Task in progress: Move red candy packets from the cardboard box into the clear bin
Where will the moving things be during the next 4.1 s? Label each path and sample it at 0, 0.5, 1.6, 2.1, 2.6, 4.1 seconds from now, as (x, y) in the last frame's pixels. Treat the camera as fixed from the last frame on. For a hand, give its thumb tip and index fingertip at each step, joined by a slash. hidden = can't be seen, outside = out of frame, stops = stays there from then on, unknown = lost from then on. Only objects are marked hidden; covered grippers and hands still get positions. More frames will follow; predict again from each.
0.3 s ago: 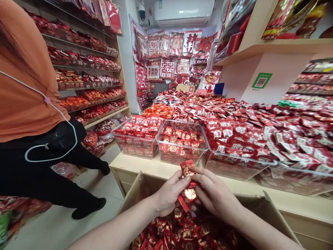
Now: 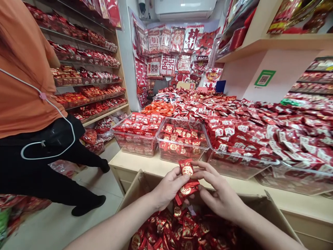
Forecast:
red candy packet with gold emblem: (186, 169) (193, 172) hidden hidden hidden hidden
red candy packet with gold emblem: (188, 190) (188, 193) (181, 184) (181, 186) (180, 186) (185, 171)
left hand: (190, 173)/(192, 170) (193, 180)/(195, 177) (184, 175)/(184, 170) (185, 178)/(185, 173) (185, 179)/(186, 175) (186, 173)/(182, 164)
right hand: (201, 185)/(191, 177) (196, 176)/(194, 170) unknown

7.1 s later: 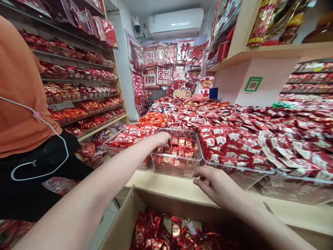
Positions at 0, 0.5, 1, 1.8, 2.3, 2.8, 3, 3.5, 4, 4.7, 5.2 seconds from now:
red candy packet with gold emblem: hidden hidden hidden hidden hidden hidden hidden hidden hidden (170, 202) (176, 196)
left hand: (170, 146)/(169, 144) (170, 152)/(171, 149) (177, 155)/(174, 154) (164, 154)/(169, 153) (165, 154)/(170, 152) (174, 151)/(172, 150) (174, 152)/(174, 149) outside outside (185, 199)/(183, 189) (187, 196)/(183, 183)
right hand: (196, 180)/(194, 181) (196, 197)/(192, 197) (195, 204)/(193, 205) (197, 206)/(195, 206) (198, 206)/(196, 206) (199, 206)/(197, 207) (200, 205)/(198, 206) (193, 205)/(191, 203) (177, 244)/(180, 242) (195, 184)/(196, 180) (190, 187)/(191, 181)

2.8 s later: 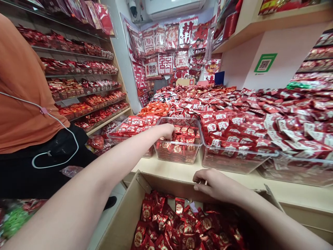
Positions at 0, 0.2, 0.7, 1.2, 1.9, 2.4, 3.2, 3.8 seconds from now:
red candy packet with gold emblem: hidden hidden hidden hidden (170, 182) (176, 177) (173, 174) (179, 179)
red candy packet with gold emblem: hidden hidden hidden hidden (197, 175) (195, 175) (194, 177) (180, 184)
left hand: (175, 139)/(173, 137) (175, 139)/(175, 137) outside/(193, 245) outside/(200, 247) (184, 180)/(182, 171) (186, 177)/(182, 166) (172, 160)/(175, 157) (177, 168)/(182, 162)
right hand: (198, 186)/(197, 187) (199, 185)/(197, 187) (192, 185)/(191, 184) (178, 217)/(180, 215) (193, 166)/(195, 163) (189, 169)/(190, 164) (192, 180)/(193, 171) (179, 186)/(180, 193)

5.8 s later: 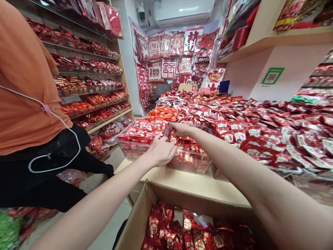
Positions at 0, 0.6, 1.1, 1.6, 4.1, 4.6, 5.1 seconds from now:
left hand: (178, 147)/(171, 153) (180, 141)/(176, 144) (179, 149)/(177, 146) (173, 151)/(174, 146) unknown
right hand: (175, 135)/(171, 133) (182, 146)/(181, 142) (183, 145)/(183, 142) unknown

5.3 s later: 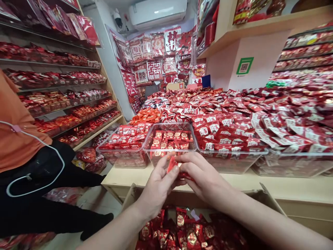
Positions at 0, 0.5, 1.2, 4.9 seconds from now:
red candy packet with gold emblem: (174, 167) (177, 179) (181, 158) hidden
left hand: (173, 164)/(176, 154) (179, 177)/(176, 163) (165, 171)/(162, 158) (179, 149)/(189, 142)
right hand: (188, 176)/(178, 173) (183, 181)/(186, 181) (184, 159)/(187, 157) (195, 244)/(192, 233)

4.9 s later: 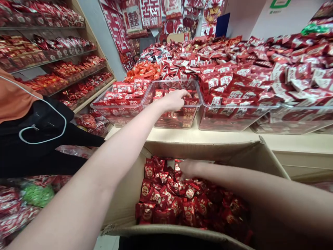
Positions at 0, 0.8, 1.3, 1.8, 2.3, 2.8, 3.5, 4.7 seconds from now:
red candy packet with gold emblem: hidden hidden hidden hidden (175, 149) (174, 156) (176, 150) hidden
left hand: (179, 104)/(190, 98) (180, 107)/(189, 94) (181, 100)/(189, 96) (176, 149)/(179, 140) (171, 137)/(178, 146) (179, 160)/(176, 144) (167, 143)/(173, 135) (160, 116)/(163, 110)
right hand: (186, 178)/(184, 173) (181, 175)/(179, 173) (172, 181)/(174, 172) (179, 161)/(179, 161) (181, 147)/(184, 155) (176, 157)/(173, 155) (186, 145)/(183, 148) unknown

